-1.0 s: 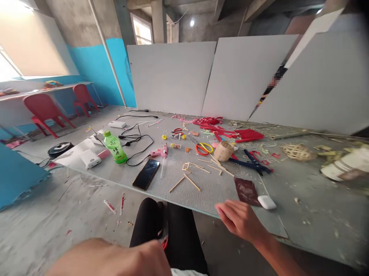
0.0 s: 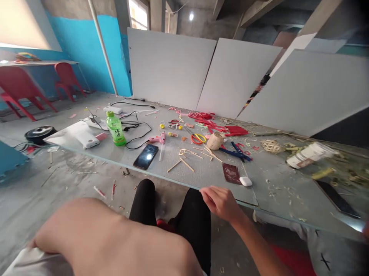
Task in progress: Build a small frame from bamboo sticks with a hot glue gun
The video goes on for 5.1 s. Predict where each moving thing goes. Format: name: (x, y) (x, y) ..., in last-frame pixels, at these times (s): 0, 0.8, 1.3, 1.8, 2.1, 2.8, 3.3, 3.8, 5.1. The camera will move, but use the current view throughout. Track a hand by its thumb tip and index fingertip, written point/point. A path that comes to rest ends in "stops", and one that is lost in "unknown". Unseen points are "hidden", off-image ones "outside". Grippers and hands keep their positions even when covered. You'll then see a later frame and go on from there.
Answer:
bamboo stick: (174, 166) (174, 162) (173, 160) (168, 157) (170, 157) (171, 164) (172, 167) stops
right hand: (204, 193)/(201, 195) (190, 163)/(186, 161) (186, 161)/(184, 163) (187, 160)/(185, 161) (186, 160)/(184, 161) (180, 160)/(177, 155) (182, 159)/(178, 159) (183, 160)/(177, 157) (184, 157)/(182, 156)

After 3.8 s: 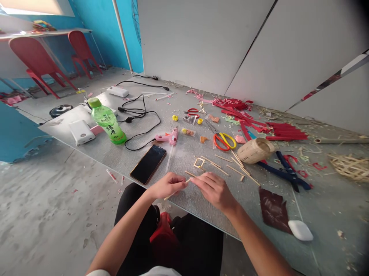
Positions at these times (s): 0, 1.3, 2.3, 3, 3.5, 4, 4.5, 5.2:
left hand: (189, 184)/(176, 189) (191, 189)/(177, 192) (192, 192)/(179, 190) (193, 186)/(181, 195) (193, 187)/(177, 192) (193, 185)/(183, 193) (194, 185)/(179, 191) (193, 185)/(192, 190)
right hand: (198, 182)/(189, 179) (201, 179)/(197, 178) (195, 183)/(190, 180) stops

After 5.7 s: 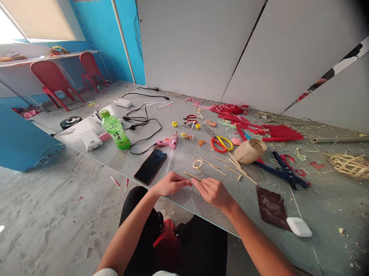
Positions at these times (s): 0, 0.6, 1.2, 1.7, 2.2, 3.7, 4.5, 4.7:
bamboo stick: (194, 177) (194, 177) (194, 177) (194, 177) (194, 177) (178, 180) (181, 186) (181, 186)
left hand: (192, 183)/(193, 188) (190, 182)/(193, 188) (193, 182)/(186, 192) (194, 181)/(188, 192) (191, 176)/(192, 184) (189, 178)/(186, 185) (190, 180)/(183, 187) (189, 180)/(184, 188)
right hand: (197, 183)/(189, 180) (198, 179)/(194, 177) (195, 180)/(193, 179) (194, 179)/(193, 178) (195, 181)/(194, 180) (193, 178)/(188, 172) (191, 178)/(189, 181) (191, 179)/(189, 182)

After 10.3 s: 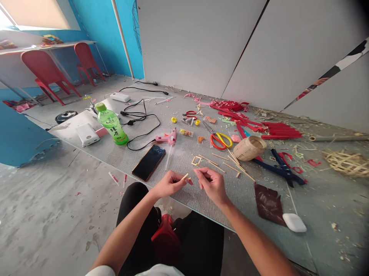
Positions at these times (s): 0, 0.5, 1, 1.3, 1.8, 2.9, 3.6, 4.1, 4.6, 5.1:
bamboo stick: (179, 183) (177, 178) (182, 170) (184, 178) (181, 182) (183, 174) stops
bamboo stick: (180, 185) (179, 178) (187, 169) (187, 176) (195, 181) (201, 180) stops
small square bamboo frame: (196, 160) (196, 160) (196, 160) (196, 160) (196, 160) (196, 160) (203, 160) (197, 165) (197, 168) (203, 168)
left hand: (190, 180)/(191, 188) (186, 169)/(190, 172) (191, 172)/(191, 169) (192, 179)/(196, 176) (188, 172)/(185, 185) (185, 171)/(184, 171) (186, 169)/(187, 166) (201, 173)/(203, 178) (201, 173)/(198, 177) (192, 172)/(191, 175)
right hand: (196, 171)/(194, 175) (173, 225)/(171, 235) (202, 235)/(193, 232) (212, 190)/(212, 195) (193, 170)/(194, 176) (204, 168)/(200, 163) (210, 164)/(204, 161) (204, 170)/(198, 165) (201, 170)/(197, 168) (202, 168)/(201, 172)

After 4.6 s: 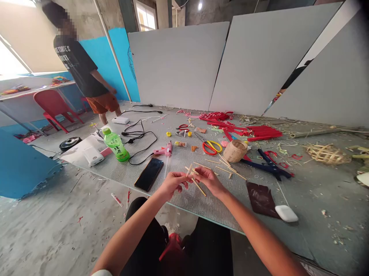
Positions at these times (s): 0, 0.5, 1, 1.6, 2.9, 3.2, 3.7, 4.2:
left hand: (193, 176)/(192, 181) (187, 177)/(188, 181) (182, 180)/(184, 180) (182, 180)/(183, 181) (182, 180)/(183, 180) (183, 180)/(183, 180) (175, 187)/(178, 182) (215, 220)/(213, 198)

